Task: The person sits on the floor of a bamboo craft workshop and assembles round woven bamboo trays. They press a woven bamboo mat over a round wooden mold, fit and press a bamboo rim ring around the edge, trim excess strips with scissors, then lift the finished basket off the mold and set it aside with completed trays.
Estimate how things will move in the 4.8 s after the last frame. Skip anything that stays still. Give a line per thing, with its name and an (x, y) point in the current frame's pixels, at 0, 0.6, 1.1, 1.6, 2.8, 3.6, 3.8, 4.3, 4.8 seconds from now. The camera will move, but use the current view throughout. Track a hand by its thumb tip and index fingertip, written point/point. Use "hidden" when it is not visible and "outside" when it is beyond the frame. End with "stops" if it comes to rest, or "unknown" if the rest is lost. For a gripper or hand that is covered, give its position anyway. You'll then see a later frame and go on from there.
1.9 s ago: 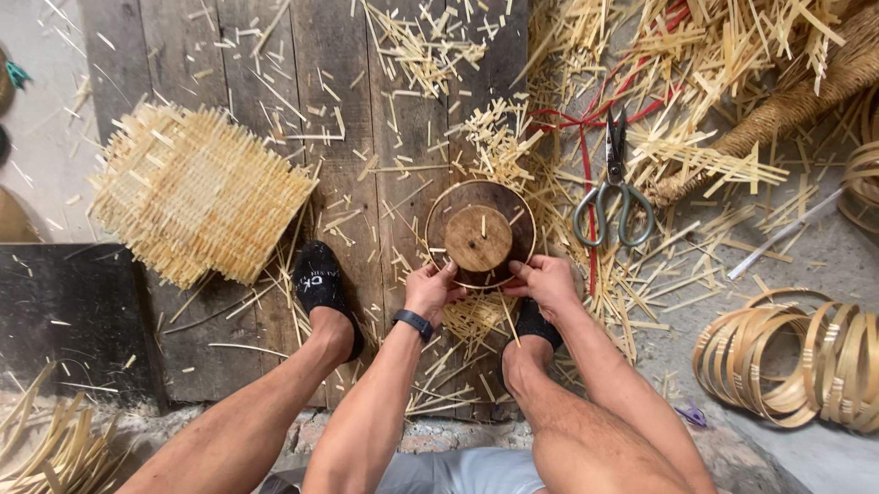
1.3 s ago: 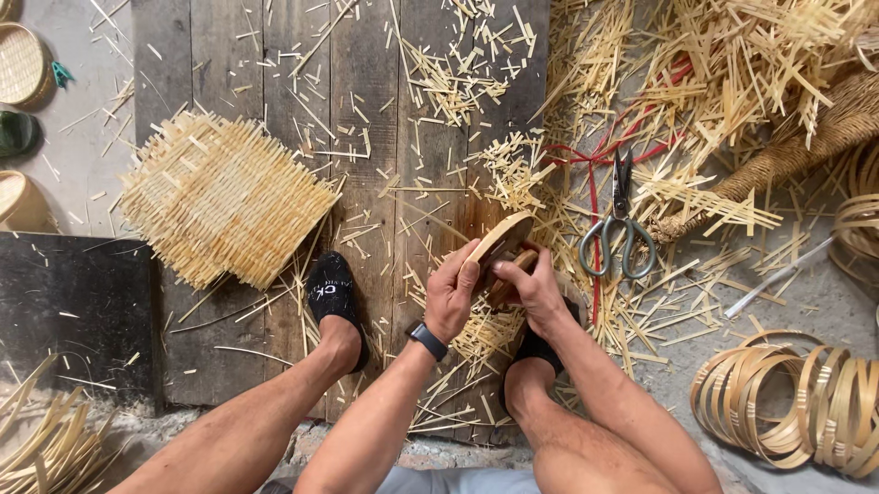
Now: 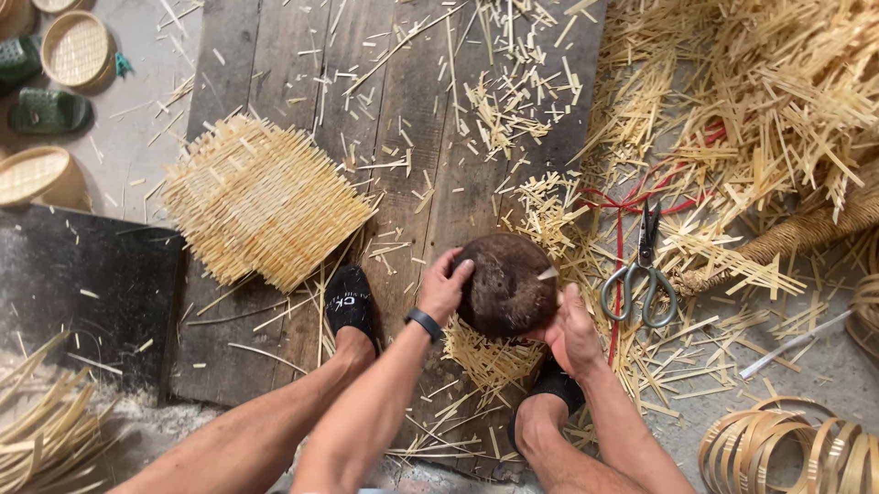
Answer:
woven bamboo mat: (275, 203) (270, 192) (303, 201) (301, 189) (496, 278) (498, 297) stops
bunch of bamboo rings: (762, 453) (762, 453) (762, 453) (762, 453) (762, 453) (762, 453) (771, 486) (741, 363) (738, 354)
bunch of bamboo rings: (849, 488) (849, 488) (849, 488) (849, 488) (849, 488) outside outside stops
left hand: (476, 264)/(471, 249) (315, 242)/(309, 215) (307, 215)/(305, 212) (344, 260)/(301, 218) (443, 279)/(414, 248) (419, 283)/(390, 256) (397, 277)/(367, 253) (360, 269)/(332, 249) (340, 249)/(307, 230)
right hand: (561, 288)/(533, 280) (542, 316)/(534, 314) (546, 315)/(537, 313) (551, 318)/(542, 316) (536, 293)/(542, 283) (809, 486)/outside (704, 474)/(766, 488) (674, 365)/(687, 365) (762, 409)/(755, 413)

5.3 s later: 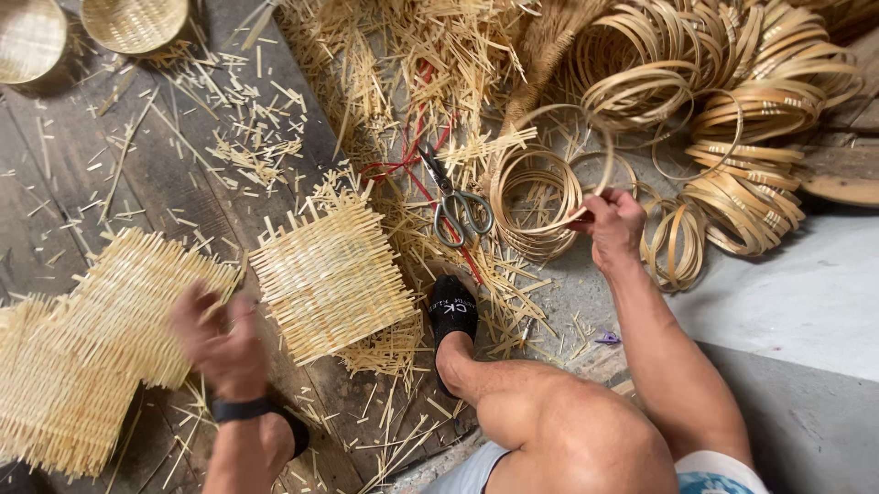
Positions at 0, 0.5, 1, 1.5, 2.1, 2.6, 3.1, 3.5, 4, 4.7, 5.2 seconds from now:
woven bamboo mat: (331, 277) (331, 277) (331, 277) (331, 277) (331, 277) (331, 277) (331, 277) (331, 277) (331, 277) (329, 248) (333, 267)
bamboo rim ring: (554, 167) (386, 221) (389, 334) (341, 292) (320, 279) (325, 265) (342, 272) stops
left hand: (241, 296)/(206, 288) (371, 265)/(373, 248) (267, 230)/(306, 293) (238, 249)/(281, 262) (229, 259)/(237, 291) (258, 275)/(256, 267) (293, 286)/(287, 282) (295, 289)/(288, 286) (293, 281)/(289, 284) (319, 248)/(311, 231) (311, 243)/(314, 239)
right hand: (587, 196)/(592, 191) (385, 200)/(395, 146) (308, 288)/(322, 282) (298, 233)/(309, 211) (354, 187)/(384, 218) (369, 232)/(373, 226) (382, 244)/(380, 234) (376, 242)/(377, 234) (378, 242)/(380, 233) (325, 342)/(305, 286) (324, 268)/(321, 249)

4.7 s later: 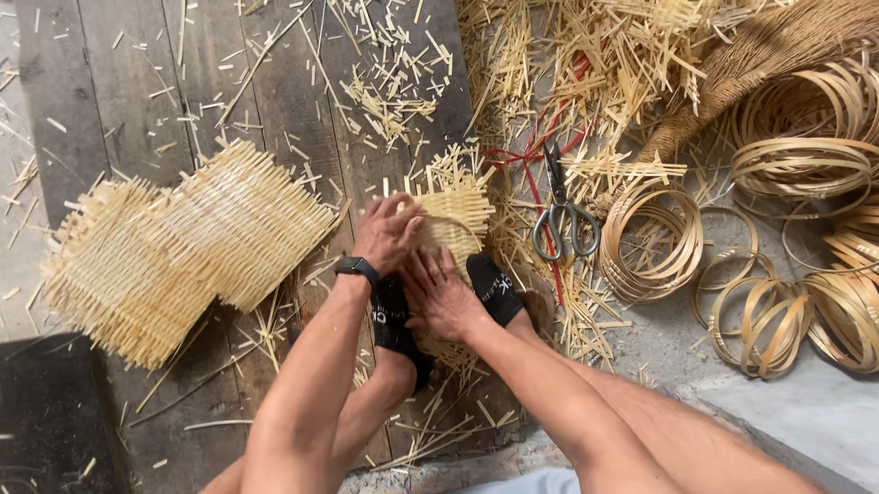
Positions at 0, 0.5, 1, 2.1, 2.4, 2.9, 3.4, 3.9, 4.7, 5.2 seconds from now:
round dark wooden mold: hidden hidden hidden (430, 230) (425, 245) (436, 248) (429, 255) (436, 259) stops
woven bamboo mat: (442, 236) (442, 257) (431, 265) (442, 228) (429, 234) (440, 235) (429, 251) (436, 254) stops
bamboo rim ring: (439, 258) (438, 264) (423, 273) (434, 227) (426, 246) (436, 248) (429, 256) (436, 260) stops
large metal scissors: (560, 206) (560, 206) (560, 206) (560, 206) (557, 201) (556, 238) (494, 260) (505, 245) (504, 239) (510, 236)
left hand: (419, 226)/(415, 206) (414, 219)/(417, 215) (405, 219)/(406, 226) (434, 259)/(421, 250) (424, 286)/(417, 267) (463, 276)/(435, 216) (459, 276)/(415, 229) (458, 289)/(437, 231) (442, 312)/(463, 246) (453, 300)/(435, 236)
right hand: (401, 323)/(399, 262) (425, 251)/(425, 229) (419, 213)/(427, 228) (602, 245)/(611, 242) (542, 243)/(570, 216) (537, 258)/(554, 266) (485, 282)/(496, 294) (525, 253)/(538, 251) (526, 236)/(533, 238) (524, 239)/(536, 233)

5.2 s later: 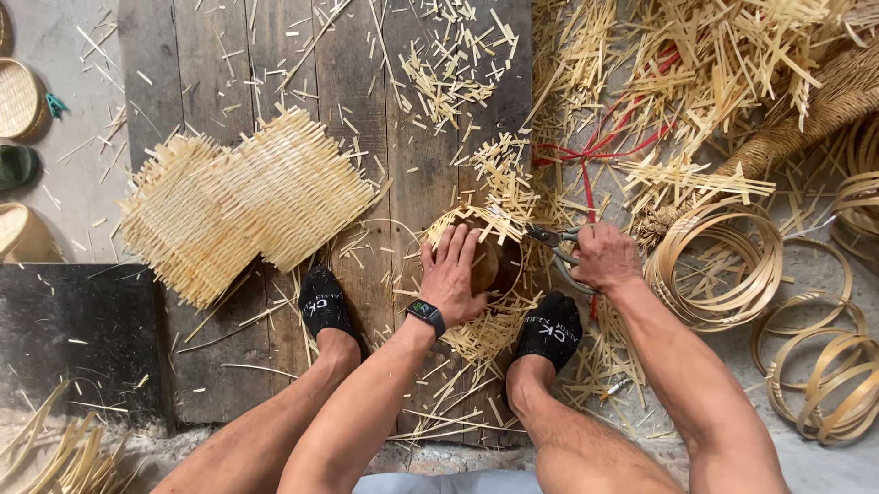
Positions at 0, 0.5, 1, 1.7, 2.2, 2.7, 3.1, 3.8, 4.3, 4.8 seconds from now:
round dark wooden mold: (477, 258) (478, 263) (474, 259) (472, 260) (472, 254) (470, 259) (471, 264) (474, 274) stops
woven bamboo mat: (474, 252) (480, 258) (482, 259) (479, 259) (473, 254) (470, 258) (471, 263) (478, 272) (485, 279) (477, 279)
bamboo rim ring: (474, 258) (479, 264) (483, 261) (479, 262) (473, 254) (470, 258) (471, 263) (478, 272) (485, 279) (477, 279)
large metal scissors: (556, 242) (541, 239) (538, 239) (548, 239) (538, 233) (541, 237) (530, 234) (607, 211) stops
left hand: (483, 299)/(474, 231) (472, 297)/(488, 241) (495, 276)/(457, 226) (466, 291)/(486, 232) (492, 285)/(473, 221) (482, 293)/(492, 236) (473, 304)/(503, 253) (472, 224)/(460, 209) (490, 227)/(481, 227) (438, 256)/(429, 254)
right hand: (572, 246)/(586, 242) (561, 258)/(577, 233) (538, 257)/(572, 256) (552, 253)/(577, 235) (551, 249)/(576, 235) (570, 242)/(577, 241) (567, 249)/(576, 234) (534, 263)/(542, 255) (520, 267)/(527, 269) (519, 277)/(527, 276)

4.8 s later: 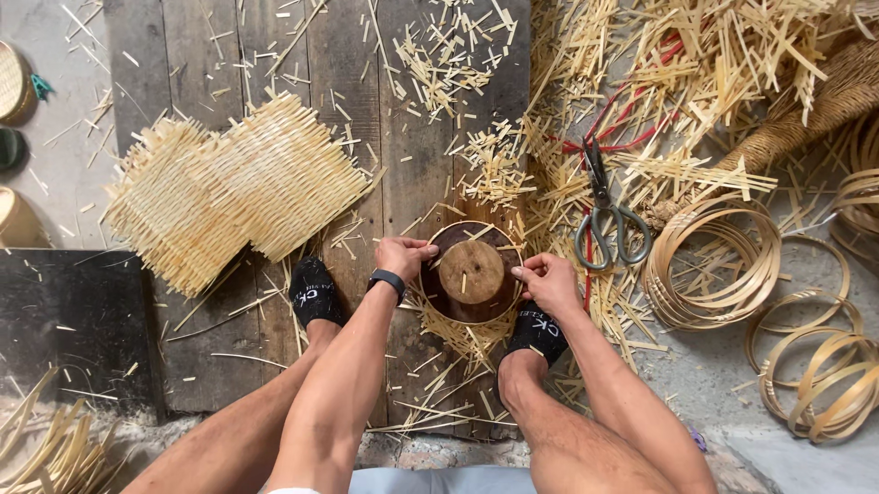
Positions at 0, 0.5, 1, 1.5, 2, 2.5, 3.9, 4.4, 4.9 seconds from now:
round dark wooden mold: (470, 273) (474, 247) (482, 246) (485, 225) (553, 232) (522, 237) hidden hidden hidden
woven bamboo mat: (470, 272) (471, 249) (451, 231) (454, 212) (433, 260) outside stops
woven bamboo mat: (283, 176) (283, 176) (283, 176) (283, 176) (283, 176) (283, 176) (454, 236) (450, 239) (447, 245)
bamboo rim ring: (470, 272) (471, 249) (451, 231) (454, 212) (433, 260) outside stops
left hand: (433, 248)/(423, 246) (453, 281)/(455, 281) (456, 257)/(451, 225) (452, 234)/(454, 204) (409, 270)/(413, 277) (471, 225)/(478, 231) (414, 252)/(374, 218) (403, 248)/(394, 239) (370, 240)/(346, 228)
right hand: (514, 270)/(522, 269) (504, 278)/(502, 280) (478, 268)/(509, 230) (481, 251)/(509, 215) (580, 244)/(559, 225) (551, 244)/(516, 224) (505, 244)/(508, 236) (498, 243)/(508, 238) (671, 253)/(693, 256)

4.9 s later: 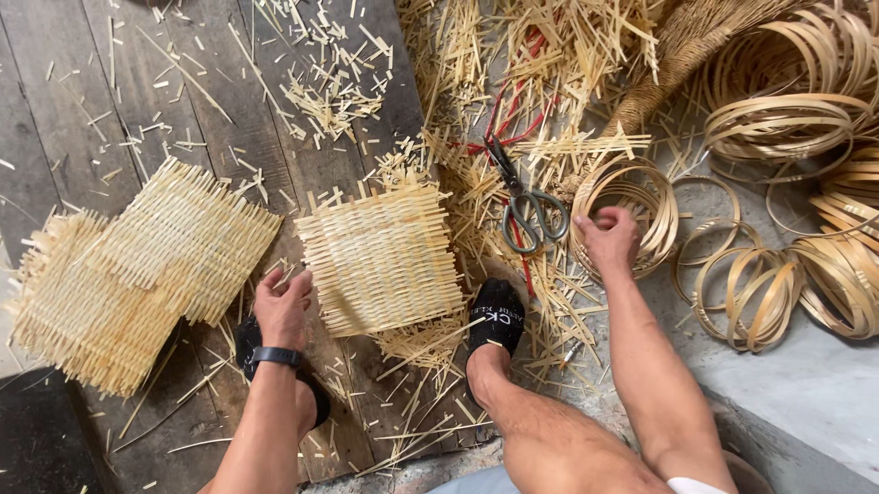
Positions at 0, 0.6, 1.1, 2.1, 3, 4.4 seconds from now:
bamboo rim ring: (625, 213) (768, 200) (551, 196) (441, 349) (389, 256) (390, 248)
left hand: (306, 277)/(280, 271) (283, 258)/(261, 249) (473, 278)/(491, 247) (347, 242)/(407, 302) (277, 236)/(315, 229) (334, 258)/(331, 241)
right hand: (586, 215)/(604, 213) (745, 233)/(743, 240) (649, 256)/(631, 258) (408, 322)/(393, 305) (435, 180)/(428, 191) (438, 231)/(440, 219)

